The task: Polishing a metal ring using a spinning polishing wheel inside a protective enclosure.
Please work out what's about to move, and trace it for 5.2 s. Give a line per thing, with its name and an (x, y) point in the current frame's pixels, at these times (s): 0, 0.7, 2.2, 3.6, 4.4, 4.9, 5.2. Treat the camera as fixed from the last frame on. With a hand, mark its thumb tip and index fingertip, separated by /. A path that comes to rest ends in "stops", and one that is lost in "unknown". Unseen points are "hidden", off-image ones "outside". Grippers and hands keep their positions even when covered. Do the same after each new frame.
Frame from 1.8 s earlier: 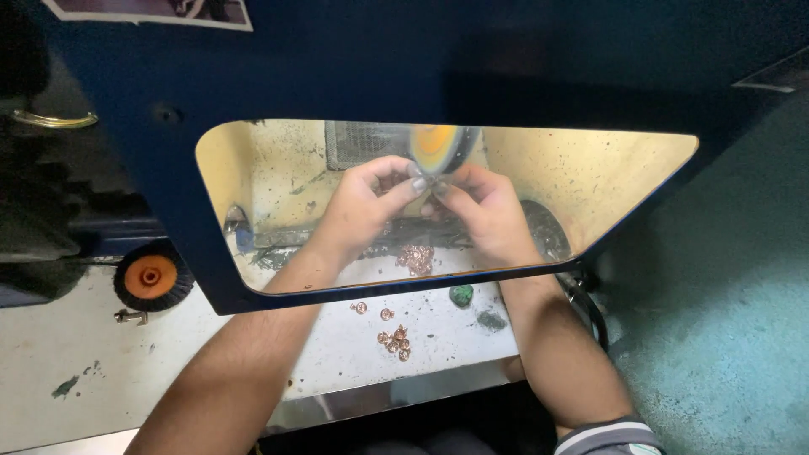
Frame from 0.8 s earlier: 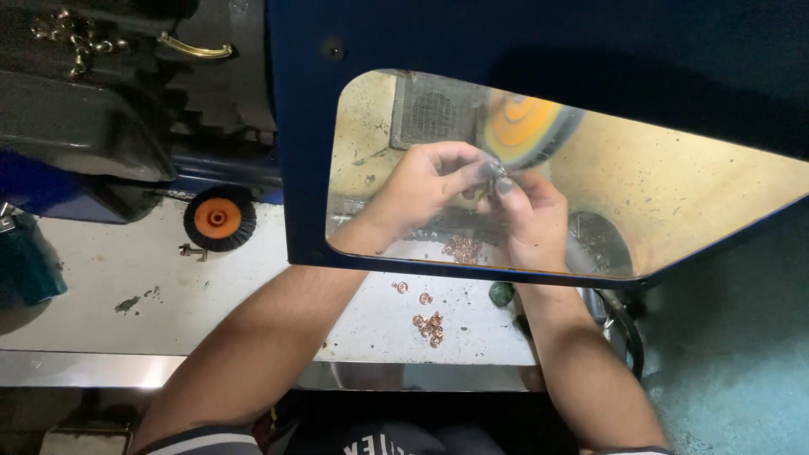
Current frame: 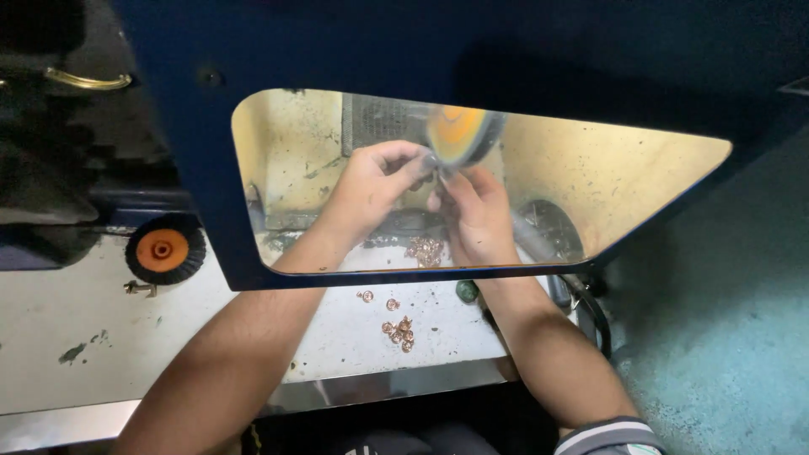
small copper ring: (436, 164) (433, 188) (441, 181) (440, 183) hidden hidden hidden
small copper ring: (392, 305) (392, 305) (392, 305) (392, 305) (389, 304) (417, 201) (435, 177)
left hand: (433, 159)/(439, 160) (430, 200)/(442, 172) (443, 195)/(442, 174) (431, 187)/(435, 176) (410, 165)/(409, 166) (421, 177)/(420, 172) (434, 193)/(427, 183)
right hand: (437, 166)/(438, 172) (432, 203)/(437, 189) (444, 195)/(442, 191) (438, 193)/(438, 181) (402, 305)/(396, 296) (429, 215)/(415, 199) (436, 175)/(437, 167)

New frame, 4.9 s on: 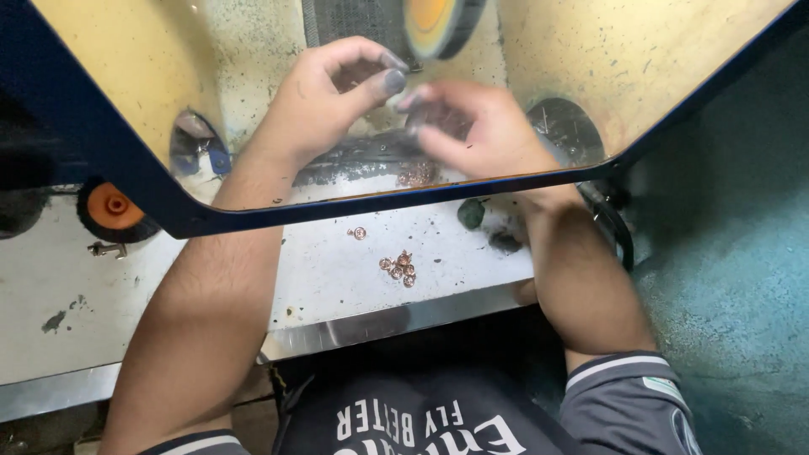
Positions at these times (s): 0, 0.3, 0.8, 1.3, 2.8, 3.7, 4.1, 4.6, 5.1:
small copper ring: (403, 114) (424, 81) (414, 79) (417, 69) (409, 73) (420, 69) (416, 64) (417, 81) (419, 82)
left hand: (403, 79)/(402, 75) (421, 100)/(411, 85) (393, 72)/(407, 73) (404, 73)/(407, 52) (405, 75)/(400, 72) (411, 63)/(411, 53) (414, 59)/(410, 53) (415, 94)/(419, 63) (410, 88)/(414, 70)
right hand: (418, 128)/(399, 110) (424, 79)/(425, 69) (414, 98)/(412, 78) (422, 66)/(410, 70) (398, 96)/(415, 68) (420, 64)/(419, 62) (420, 64)/(423, 67) (406, 106)/(410, 112) (416, 113)/(408, 106)

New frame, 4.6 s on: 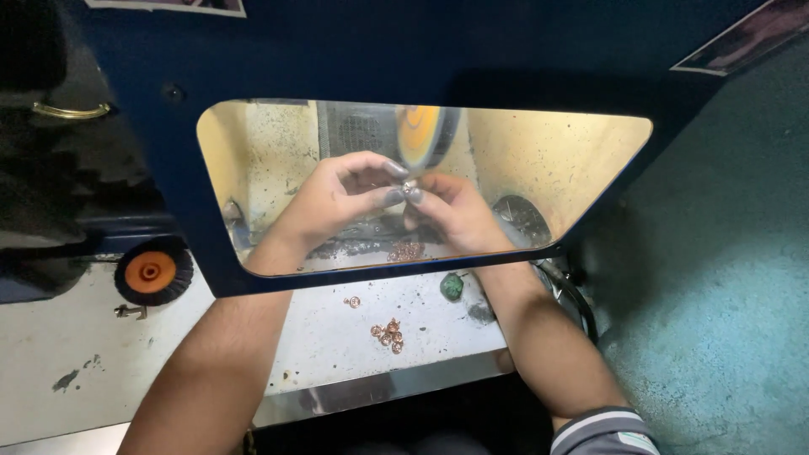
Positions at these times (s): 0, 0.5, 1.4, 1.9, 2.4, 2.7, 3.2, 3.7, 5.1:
small copper ring: (410, 186) (411, 185) (417, 175) (410, 179) (405, 194) (392, 170) (381, 161) (379, 159) (407, 174)
green polishing compound lump: (451, 287) (451, 287) (451, 287) (451, 287) (451, 287) (451, 287) (432, 237) (409, 179) (463, 290)
left hand: (408, 195)/(411, 174) (405, 189)/(407, 178) (410, 170)/(412, 164) (402, 184)/(405, 168) (403, 197)/(408, 184) (387, 175)/(391, 161) (379, 164)/(382, 154) (372, 162)/(378, 151) (402, 171)/(402, 166)
right hand: (401, 202)/(404, 206) (408, 206)/(402, 200) (416, 179)/(416, 180) (411, 186)/(409, 189) (413, 198)/(409, 200) (417, 191)/(411, 186) (454, 263)/(457, 221) (405, 181)/(408, 173) (410, 176)/(404, 170)

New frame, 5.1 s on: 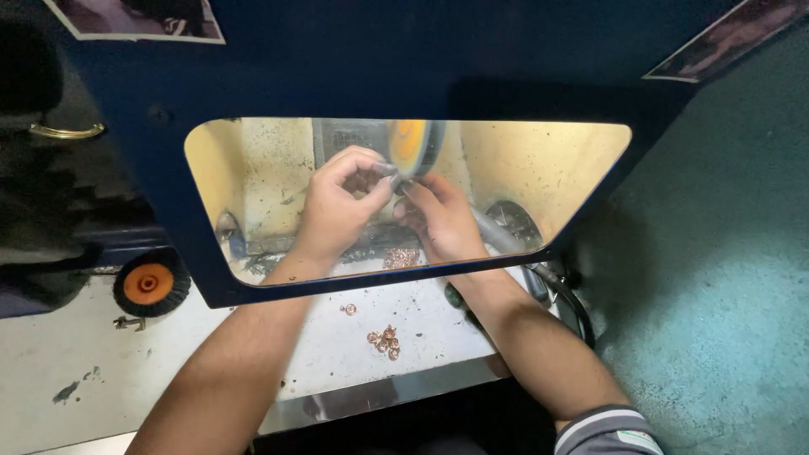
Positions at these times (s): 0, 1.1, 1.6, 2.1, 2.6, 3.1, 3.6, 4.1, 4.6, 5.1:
left hand: (393, 178)/(392, 173) (399, 183)/(399, 175) (398, 182)/(399, 174) (396, 192)/(394, 187) (400, 180)/(398, 179) (395, 188)/(393, 182) (393, 178)/(395, 174) (394, 184)/(397, 179) (405, 177)/(410, 174) (399, 188)/(401, 181)
right hand: (402, 182)/(397, 176) (413, 186)/(404, 186) (407, 180)/(407, 184) (402, 198)/(409, 187) (404, 181)/(398, 180) (397, 198)/(405, 193) (402, 179)/(401, 182) (402, 194)/(409, 185) (401, 188)/(407, 183) (404, 192)/(402, 185)

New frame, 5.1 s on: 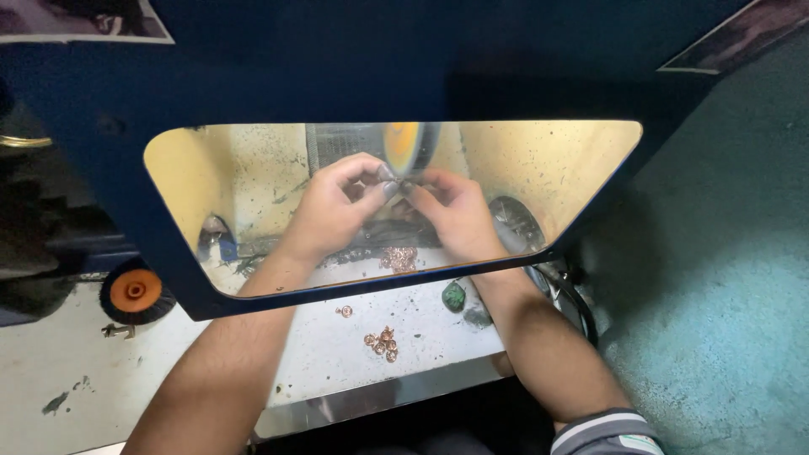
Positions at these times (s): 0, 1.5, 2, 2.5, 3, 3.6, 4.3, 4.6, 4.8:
left hand: (393, 187)/(396, 180) (397, 177)/(397, 176) (387, 176)/(393, 172) (388, 183)/(395, 181) (391, 199)/(397, 194) (384, 191)/(390, 182) (372, 192)/(380, 182) stops
right hand: (399, 191)/(397, 183) (398, 183)/(399, 183) (396, 182)/(393, 180) (393, 195)/(395, 194) (392, 220)/(397, 213) (389, 210)/(392, 204) (384, 192)/(384, 189) stops

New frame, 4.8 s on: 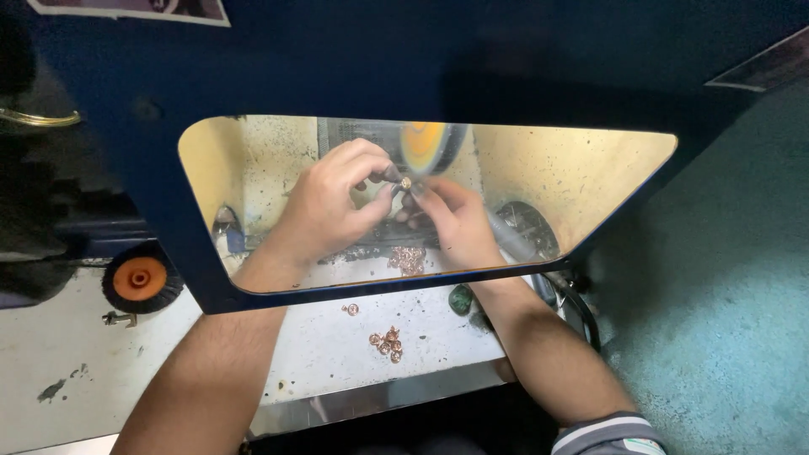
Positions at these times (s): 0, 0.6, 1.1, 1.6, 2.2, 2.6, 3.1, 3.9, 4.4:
left hand: (397, 186)/(396, 180) (393, 190)/(402, 188) (402, 172)/(404, 168) (405, 177)/(410, 177) (412, 193)/(412, 184) (403, 188)/(403, 185) (403, 191)/(409, 186) (407, 176)/(407, 171) (408, 175)/(408, 173)
right hand: (408, 189)/(399, 191) (403, 204)/(407, 192) (414, 177)/(411, 180) (419, 181)/(421, 189) (415, 195)/(419, 186) (407, 195)/(420, 194) (405, 199)/(400, 192) (417, 178)/(419, 182) (423, 182)/(425, 190)

